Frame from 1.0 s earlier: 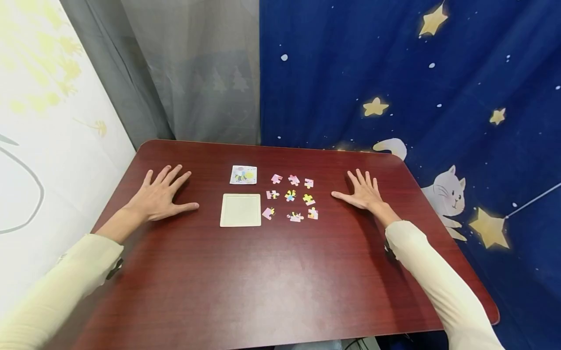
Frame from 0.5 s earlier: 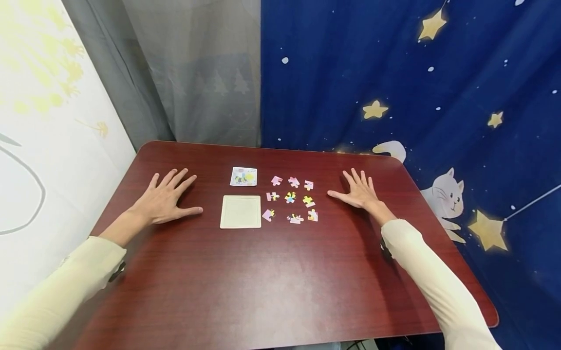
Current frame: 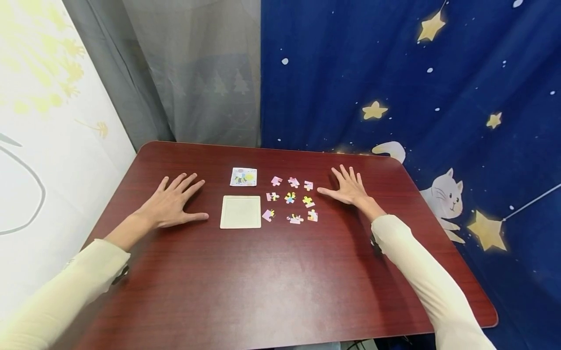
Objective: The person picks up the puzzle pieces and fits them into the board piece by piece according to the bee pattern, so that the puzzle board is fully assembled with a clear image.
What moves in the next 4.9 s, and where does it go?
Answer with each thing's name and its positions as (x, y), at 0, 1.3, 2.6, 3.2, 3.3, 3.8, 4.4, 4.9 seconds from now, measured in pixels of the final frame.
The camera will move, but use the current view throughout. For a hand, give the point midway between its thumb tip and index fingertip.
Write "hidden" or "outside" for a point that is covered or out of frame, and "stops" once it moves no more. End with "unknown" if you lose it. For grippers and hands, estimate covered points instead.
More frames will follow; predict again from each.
left hand: (199, 198) (220, 206) (225, 211) stops
right hand: (322, 179) (295, 176) (277, 179) (272, 181) stops

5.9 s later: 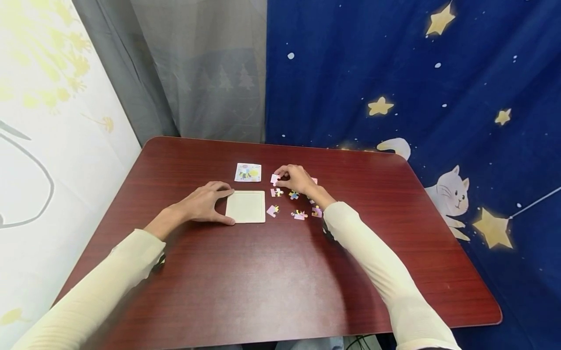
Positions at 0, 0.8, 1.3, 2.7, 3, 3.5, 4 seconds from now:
pink corner puzzle piece: (275, 179) (271, 178) (266, 182) (244, 195) (240, 197) stops
right hand: (270, 179) (267, 176) (262, 181) (239, 192) (236, 194) (233, 196) (233, 198)

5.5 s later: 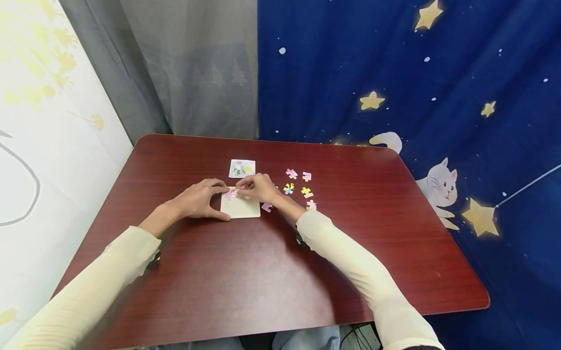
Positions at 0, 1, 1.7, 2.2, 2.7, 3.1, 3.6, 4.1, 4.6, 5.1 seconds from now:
pink edge puzzle piece: (291, 173) hidden hidden (290, 173) (284, 174) (283, 174) (282, 174) (281, 174) (277, 174) (268, 175)
right hand: (232, 190) (261, 177) (278, 171) (283, 172) (276, 173) (277, 173) (275, 174) (274, 174) (271, 174) (262, 176)

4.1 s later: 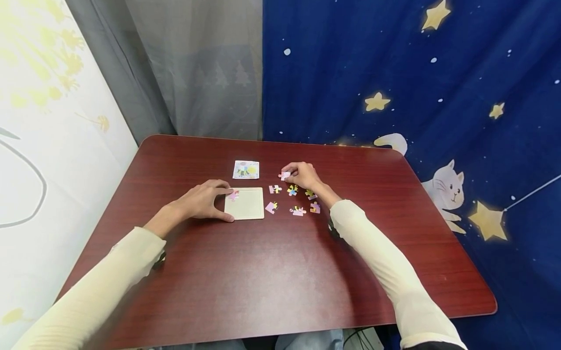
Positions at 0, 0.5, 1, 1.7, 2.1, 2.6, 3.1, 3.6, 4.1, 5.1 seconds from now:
pink edge puzzle piece: (285, 175) (281, 176) (272, 177) (256, 185) (248, 189) (243, 191) stops
right hand: (278, 175) (275, 176) (266, 177) (250, 186) (242, 190) (238, 192) stops

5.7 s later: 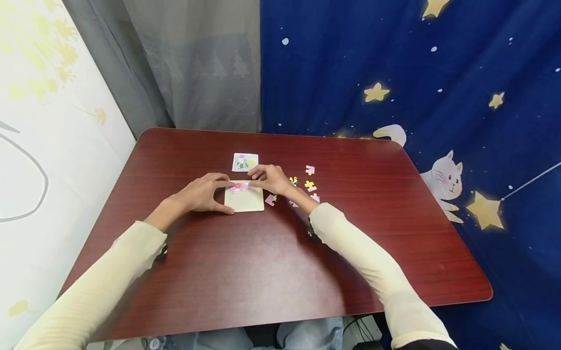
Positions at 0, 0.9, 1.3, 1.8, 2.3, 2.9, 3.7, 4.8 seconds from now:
pale pink corner puzzle piece: (310, 169) (310, 169) (310, 169) (310, 169) (310, 169) (309, 167) (296, 167) (270, 174)
right hand: (243, 180) (271, 168) (289, 166) (300, 166) (305, 169) (304, 169) (291, 166) (265, 176)

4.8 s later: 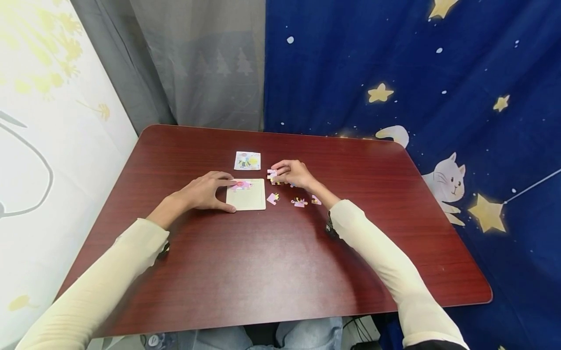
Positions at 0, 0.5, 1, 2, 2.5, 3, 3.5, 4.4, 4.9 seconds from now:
pale pink corner puzzle piece: (273, 173) (264, 176) (257, 182) stops
right hand: (267, 175) (259, 179) (253, 183) (251, 185) (251, 186) (250, 185) (250, 185) (258, 179) (267, 180)

